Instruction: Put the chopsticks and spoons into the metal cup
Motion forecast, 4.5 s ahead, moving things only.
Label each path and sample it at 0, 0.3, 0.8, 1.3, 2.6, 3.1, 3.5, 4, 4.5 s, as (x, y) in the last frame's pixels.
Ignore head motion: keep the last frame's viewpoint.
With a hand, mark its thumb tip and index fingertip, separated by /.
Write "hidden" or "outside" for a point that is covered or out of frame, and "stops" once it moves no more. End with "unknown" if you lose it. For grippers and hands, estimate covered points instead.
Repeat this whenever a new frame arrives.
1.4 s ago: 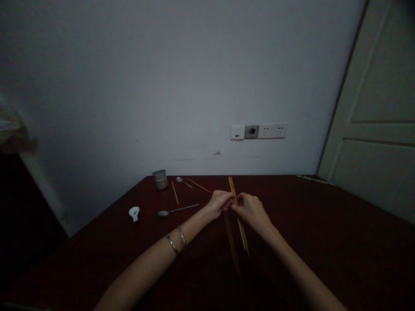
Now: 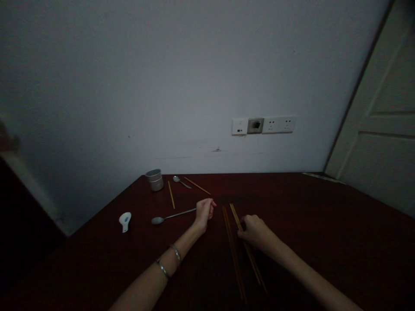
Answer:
single light wooden chopstick: (171, 194) (171, 194) (171, 194) (171, 194) (172, 193) (194, 173) (225, 171) (234, 173) (237, 177)
single light wooden chopstick: (198, 186) (198, 186) (198, 186) (198, 186) hidden (219, 173) (239, 169) (242, 173) (240, 177)
left hand: (212, 200)/(214, 206) (212, 199)/(213, 205) (212, 200)/(214, 205) (200, 181)/(202, 187) (173, 189)/(171, 194) (196, 169)/(194, 175) (227, 168)/(225, 174) (237, 171)/(235, 177) (239, 174)/(238, 179)
right hand: (241, 232)/(241, 230) (240, 232)/(238, 229) (240, 233)/(237, 228) (229, 201)/(229, 199) unknown

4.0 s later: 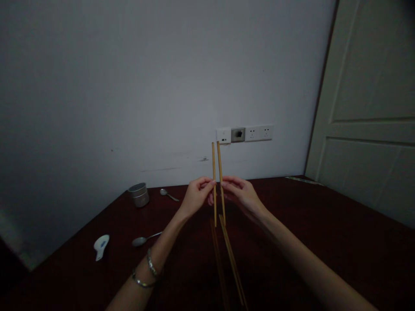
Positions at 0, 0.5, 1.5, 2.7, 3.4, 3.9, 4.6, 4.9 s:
single light wooden chopstick: (214, 184) (217, 187) (216, 191) (224, 197) (245, 256) (242, 257) stops
single light wooden chopstick: (221, 183) (220, 187) (218, 191) (227, 197) (248, 256) (245, 257) stops
left hand: (217, 182)/(217, 187) (219, 184)/(220, 189) (220, 188)/(220, 192) (224, 194)/(225, 197) (198, 193)/(202, 196) (197, 196)/(200, 198) (196, 198)/(198, 200) (195, 199)/(198, 201)
right hand: (223, 184)/(221, 181) (221, 188)/(219, 185) (219, 192)/(217, 189) (225, 180)/(226, 176) (236, 231)/(236, 225) (235, 234)/(233, 227) stops

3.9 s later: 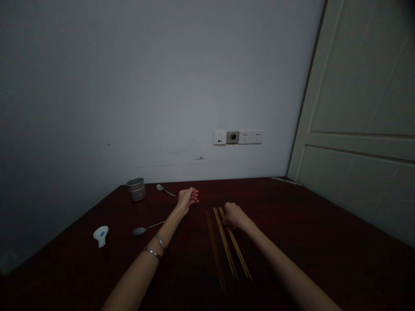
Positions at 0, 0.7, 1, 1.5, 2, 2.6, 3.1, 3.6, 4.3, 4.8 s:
left hand: (195, 190)/(198, 192) (193, 193)/(196, 194) (193, 194)/(195, 195) (211, 218)/(204, 225) (211, 220)/(207, 225) (214, 218)/(210, 224) (217, 215)/(212, 222) (209, 208)/(206, 217) (179, 209)/(179, 208) (156, 228)/(160, 226)
right hand: (228, 223)/(226, 218) (225, 224)/(225, 218) (227, 223)/(226, 218) (227, 224)/(226, 219) (226, 223)/(226, 220) (226, 224)/(225, 221) (225, 224)/(225, 222) (235, 208)/(234, 206) (237, 213)/(235, 209) (236, 214)/(235, 209)

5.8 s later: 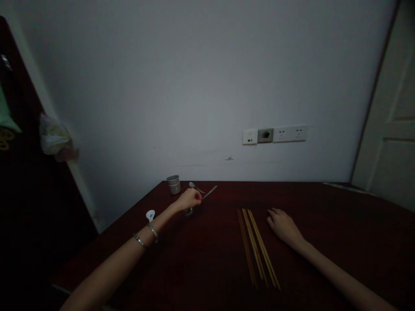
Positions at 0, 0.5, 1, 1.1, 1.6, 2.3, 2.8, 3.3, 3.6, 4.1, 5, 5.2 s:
long-handled metal spoon: (202, 200) (238, 192) (246, 200) (247, 200) (250, 204) (254, 210) (258, 214) (266, 230) (266, 231) stops
left hand: (199, 202)/(201, 203) (240, 193)/(238, 192) (249, 199)/(246, 198) (250, 200)/(247, 199) (252, 204)/(249, 203) (256, 210)/(253, 210) (256, 207)/(253, 209) (222, 194)/(223, 197) (222, 196)/(223, 198) (222, 197)/(224, 200) (225, 202)/(227, 205) (226, 203)/(227, 206)
right hand: (270, 217)/(268, 212) (270, 217)/(267, 211) (270, 211)/(267, 207) (268, 204)/(266, 201) (249, 192)/(248, 194) (253, 199)/(253, 197) (256, 202)/(257, 201) (262, 219)/(262, 214) (263, 223)/(261, 218) (262, 224)/(259, 219) (283, 212)/(284, 208) (284, 213)/(285, 209)

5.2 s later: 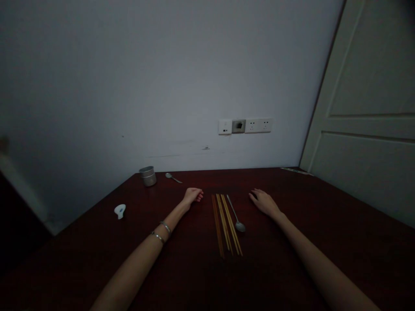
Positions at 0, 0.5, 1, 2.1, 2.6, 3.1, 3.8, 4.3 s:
short metal spoon: (173, 179) (173, 179) (174, 178) (176, 175) (204, 176) (215, 184) (215, 179) (216, 171)
left hand: (201, 191)/(203, 194) (186, 179)/(186, 182) (175, 178)/(174, 177) (179, 175)/(176, 177) (203, 175)/(201, 179) (218, 183)/(216, 188) (219, 177)/(216, 183) (215, 179)/(221, 174)
right hand: (250, 194)/(251, 192) (251, 197)/(251, 193) (250, 196)/(251, 193) (250, 194)/(250, 193) (250, 194)/(251, 192) (250, 194)/(249, 190) (213, 194)/(215, 198) (224, 187)/(227, 192)

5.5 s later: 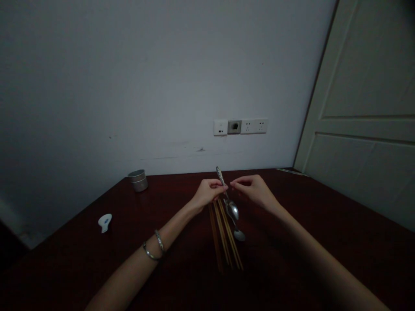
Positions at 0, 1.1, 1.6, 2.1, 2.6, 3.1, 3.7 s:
short metal spoon: (226, 193) (237, 200) (240, 214) stops
left hand: (229, 187)/(228, 190) (213, 184)/(213, 189) (200, 188)/(200, 193) (199, 190)/(199, 195) stops
right hand: (232, 183)/(230, 188) (238, 202)/(237, 202) (244, 217)/(242, 218) (239, 215)/(240, 215) (239, 214)/(240, 215) (236, 212)/(241, 216) (240, 198)/(243, 206)

